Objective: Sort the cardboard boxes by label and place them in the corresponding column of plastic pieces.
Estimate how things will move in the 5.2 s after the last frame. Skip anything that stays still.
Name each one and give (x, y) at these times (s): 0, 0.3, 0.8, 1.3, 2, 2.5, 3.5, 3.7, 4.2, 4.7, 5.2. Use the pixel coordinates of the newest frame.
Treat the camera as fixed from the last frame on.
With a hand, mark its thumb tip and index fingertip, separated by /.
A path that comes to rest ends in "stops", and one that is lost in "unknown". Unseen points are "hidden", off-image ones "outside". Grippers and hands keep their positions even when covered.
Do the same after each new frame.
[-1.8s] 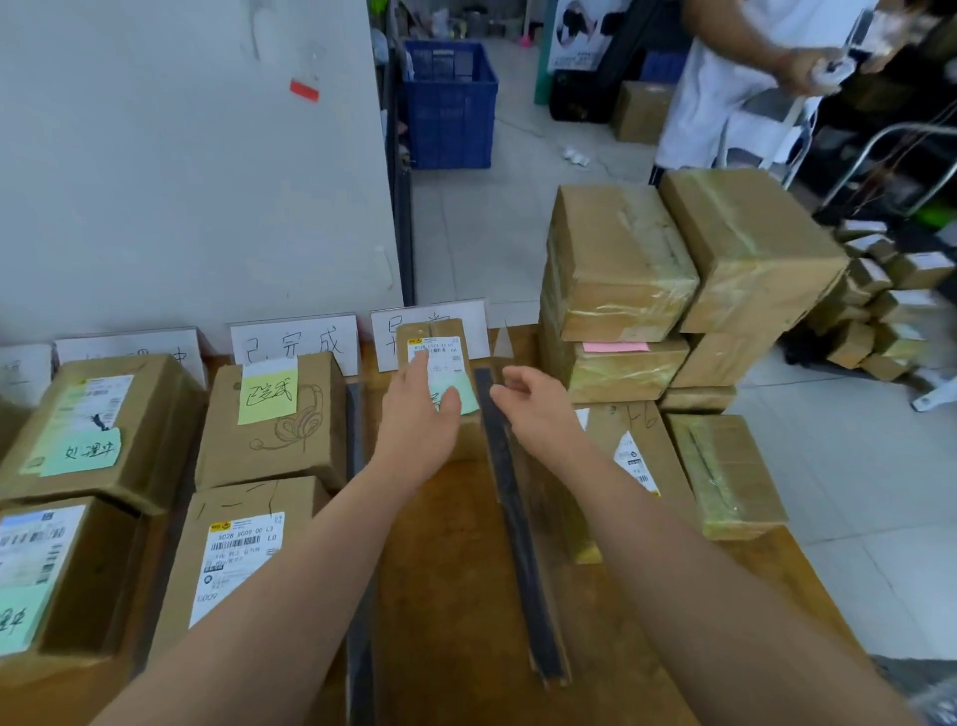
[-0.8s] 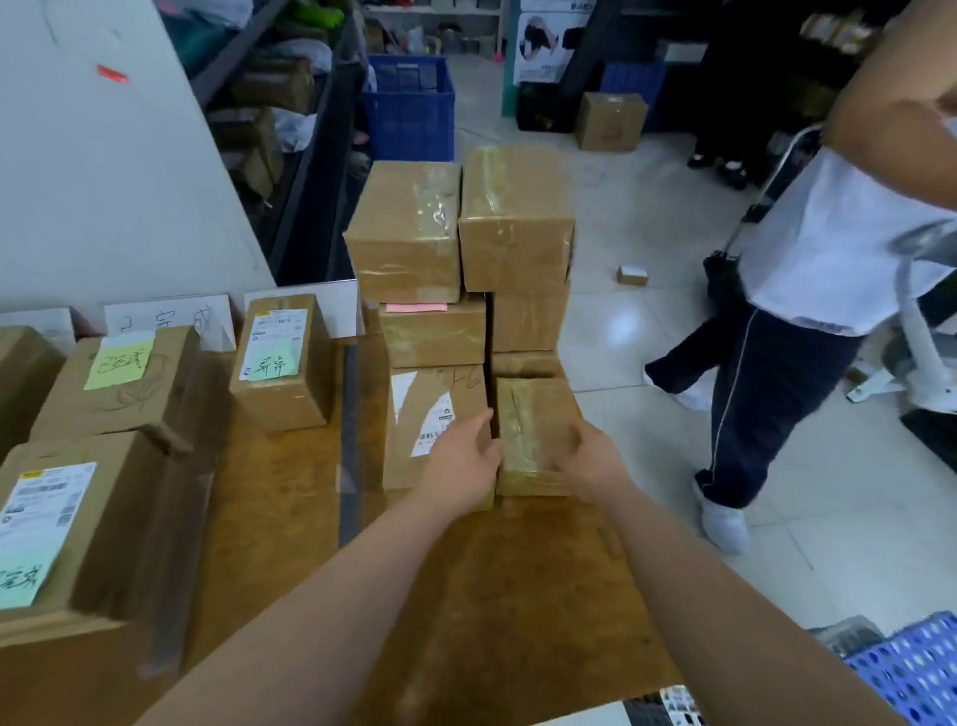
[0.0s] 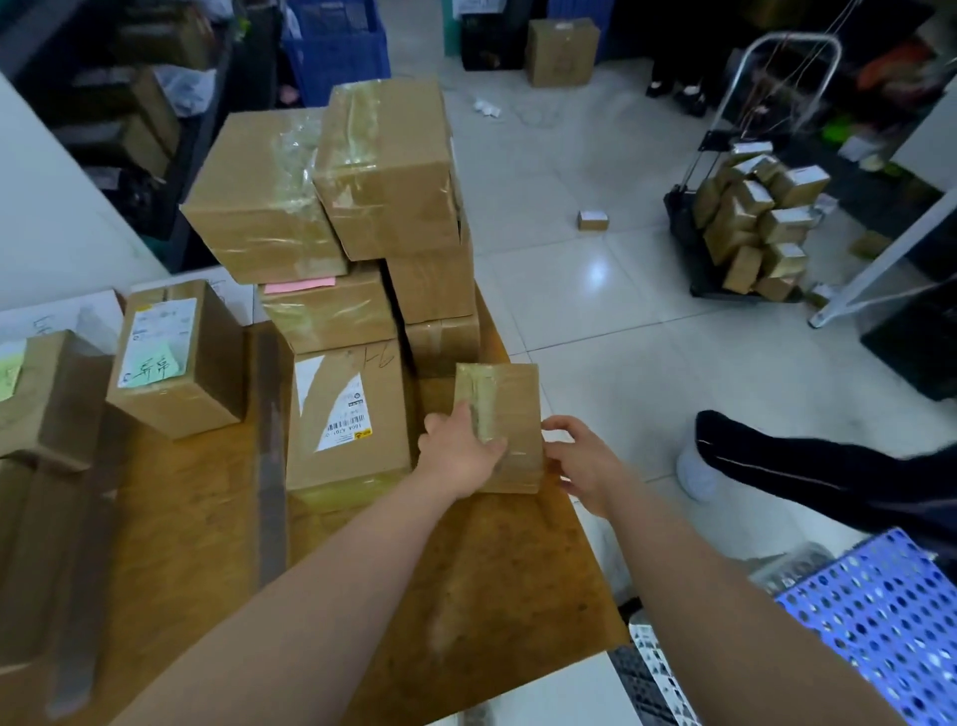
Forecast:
small yellow-taped box with green note: (498, 425) (510, 446) (514, 482) (503, 486) (336, 411) (113, 475) (164, 482) (162, 482) (157, 490) stops
left hand: (507, 434)/(470, 399) (511, 445)/(470, 422) (480, 487)/(494, 488) (468, 493)/(441, 467) (281, 454)/(261, 424) (22, 505)/(58, 482) (119, 516)/(128, 493) (115, 517)/(121, 493) (67, 433)/(54, 380) (220, 176)/(218, 138) (350, 132)/(334, 138)
right hand: (538, 444)/(533, 430) (550, 461)/(560, 441) (560, 483)/(545, 461) (539, 508)/(546, 497) (366, 427)/(396, 388) (125, 480)/(179, 440) (177, 501)/(218, 458) (176, 499)/(217, 456) (138, 400)/(171, 350) (377, 148)/(417, 120) (463, 154)/(442, 174)

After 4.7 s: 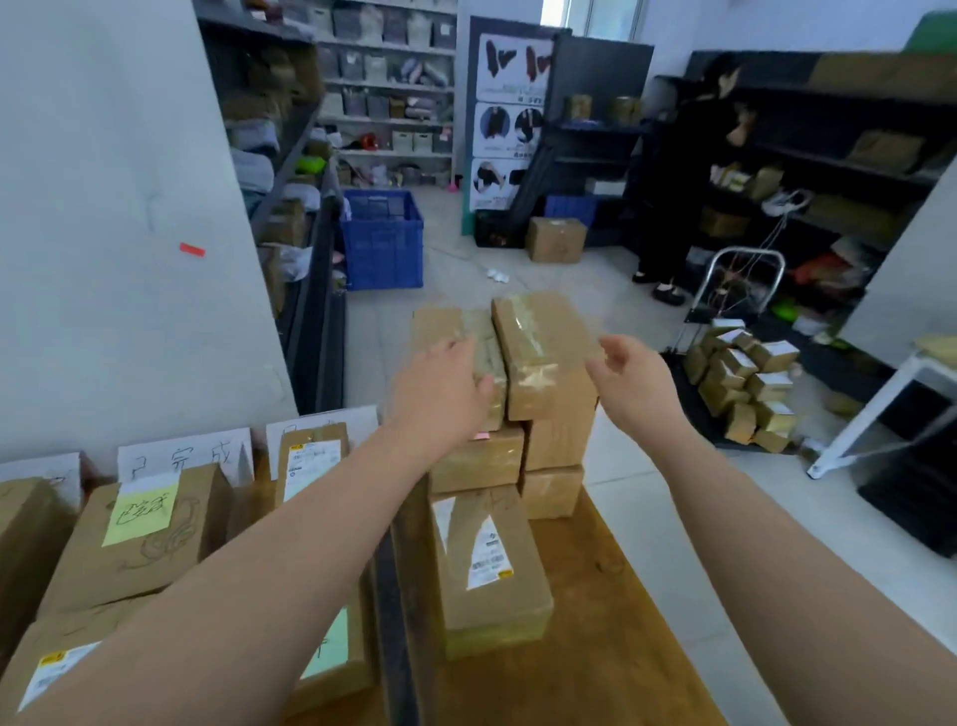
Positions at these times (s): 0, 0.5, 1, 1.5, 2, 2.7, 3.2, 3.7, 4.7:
wide cardboard box with green note and barcode label: (544, 352) (553, 349) (599, 326) (606, 440) (589, 598) (670, 721) outside (664, 724) outside
left hand: (489, 371)/(475, 343) (545, 338)/(518, 336) (591, 342)/(571, 306) (649, 484)/(550, 434) (539, 619)/(570, 606) outside/(617, 725) outside/(559, 700) outside/(573, 703) outside
right hand: (590, 357)/(602, 338) (615, 354)/(606, 368) (667, 337)/(643, 345) (657, 472)/(640, 430) (664, 652)/(642, 573) outside/(700, 682) outside/(716, 697) (739, 722)/(748, 687) outside/(459, 649)

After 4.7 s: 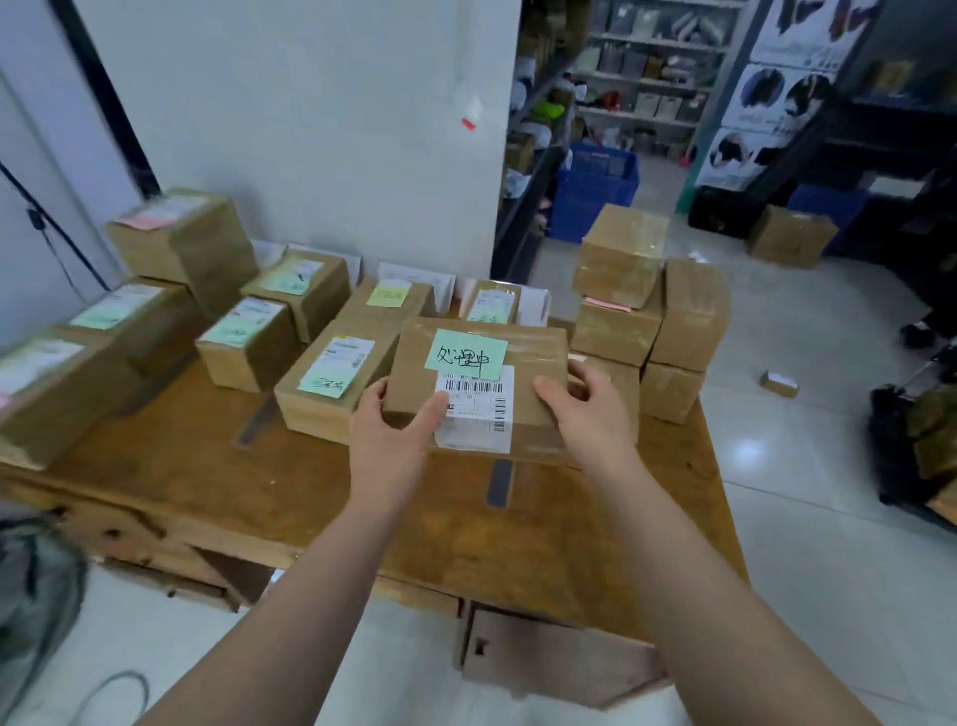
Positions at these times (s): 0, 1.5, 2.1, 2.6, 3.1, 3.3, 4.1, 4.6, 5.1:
wide cardboard box with green note and barcode label: (478, 388) (157, 405) (176, 428) (189, 420) (195, 410) stops
large yellow-taped box with torn label and green note: (616, 392) (616, 392) (616, 392) (616, 392) (616, 392) (616, 392) (616, 392) (616, 392) (592, 408)
left hand: (441, 389)/(383, 371) (70, 385)/(52, 387) (95, 419)/(82, 412) (96, 414)/(88, 417) (100, 401)/(96, 405) (91, 396)/(83, 395) (386, 360)/(398, 340) (550, 373)/(551, 358) (594, 406)/(569, 388)
right hand: (542, 371)/(562, 352) (153, 387)/(190, 380) (163, 443)/(209, 423) (181, 436)/(222, 424) (196, 430)/(228, 424) (190, 425)/(218, 422) (466, 403)/(486, 395) (614, 410)/(628, 409) (632, 424)/(649, 421)

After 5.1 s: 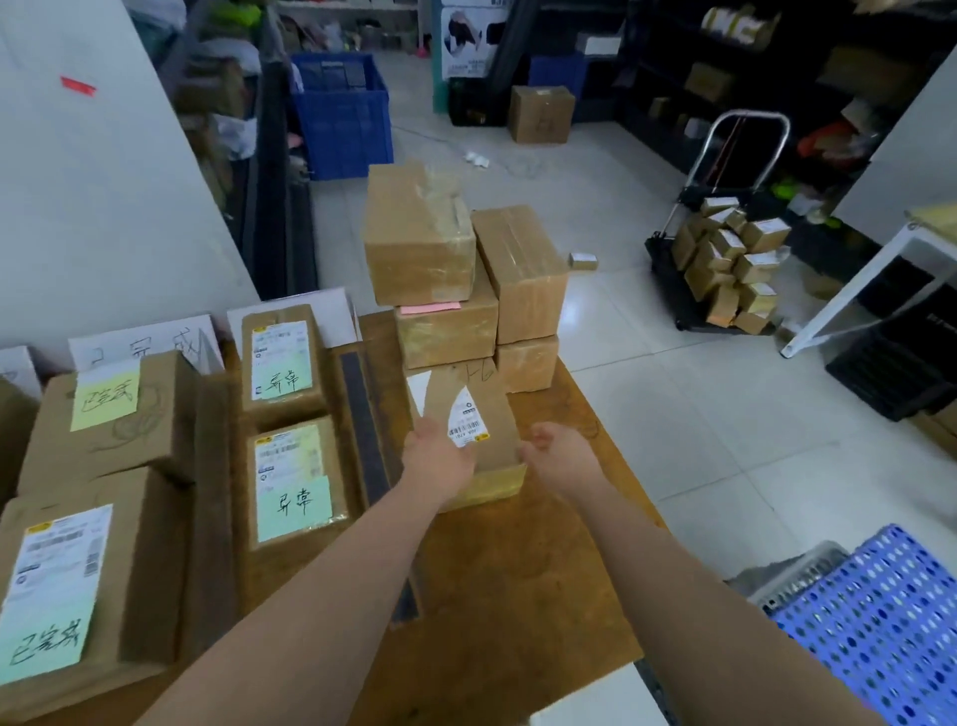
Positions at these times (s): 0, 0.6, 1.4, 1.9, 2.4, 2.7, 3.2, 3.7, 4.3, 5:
large yellow-taped box with torn label and green note: (465, 427) (485, 457) (548, 460) (521, 460) (519, 458) (520, 433) (405, 444) (346, 593) (356, 631) (332, 606)
left hand: (471, 445)/(432, 428) (510, 464)/(442, 455) (596, 457)/(508, 460) (494, 473)/(469, 448) (522, 457)/(476, 451) (517, 442)/(476, 435) (339, 517)/(347, 481) (217, 707)/(237, 663) outside/(280, 705) (238, 707)/(238, 694)
right hand: (521, 446)/(532, 425) (560, 455)/(541, 445) (600, 473)/(596, 465) (577, 474)/(584, 467) (574, 456)/(576, 454) (580, 426)/(590, 419) (450, 469)/(480, 446) (334, 663)/(380, 632) (356, 714)/(389, 672) (358, 666)/(383, 603)

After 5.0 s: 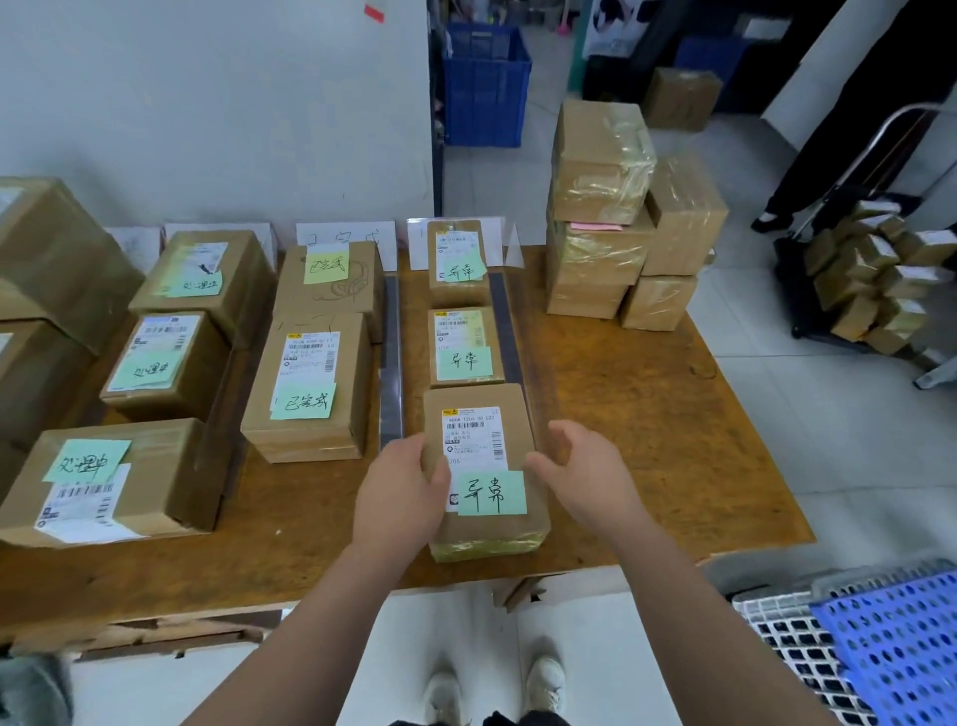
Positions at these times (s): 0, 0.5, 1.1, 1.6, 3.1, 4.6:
taped cardboard box with pink note: (603, 162) (603, 162) (608, 152) (625, 140) (720, 359) (187, 417)
left hand: (447, 451)/(443, 448) (550, 275)/(531, 258) (610, 137)/(575, 142) (642, 121)/(563, 146) (705, 351)/(653, 354) (66, 445)/(144, 420)
right hand: (530, 449)/(545, 421) (641, 290)/(658, 269) (667, 176)/(654, 159) (679, 151)/(671, 118) (753, 385)/(767, 356) (233, 407)/(280, 349)

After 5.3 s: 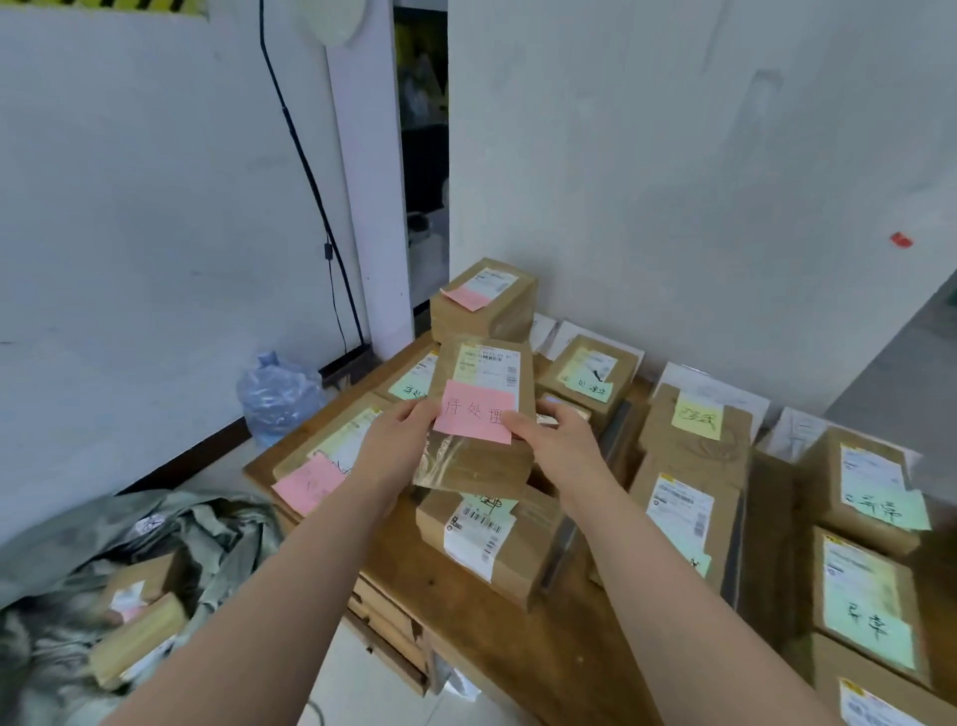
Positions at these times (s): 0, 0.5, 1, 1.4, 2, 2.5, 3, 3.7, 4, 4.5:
taped cardboard box with pink note: (478, 412) (408, 351) (401, 339) (395, 332) (390, 331) (390, 331) hidden hidden hidden hidden
left hand: (436, 402)/(450, 423) (383, 343)/(393, 344) (382, 349)/(394, 345) (381, 333)/(391, 332) (493, 368)/(510, 351) (871, 642)/(883, 597) outside outside outside outside
right hand: (502, 410)/(523, 400) (430, 358)/(463, 359) (414, 360)/(450, 358) (417, 356)/(457, 355) (538, 411)/(570, 398) outside outside outside outside outside

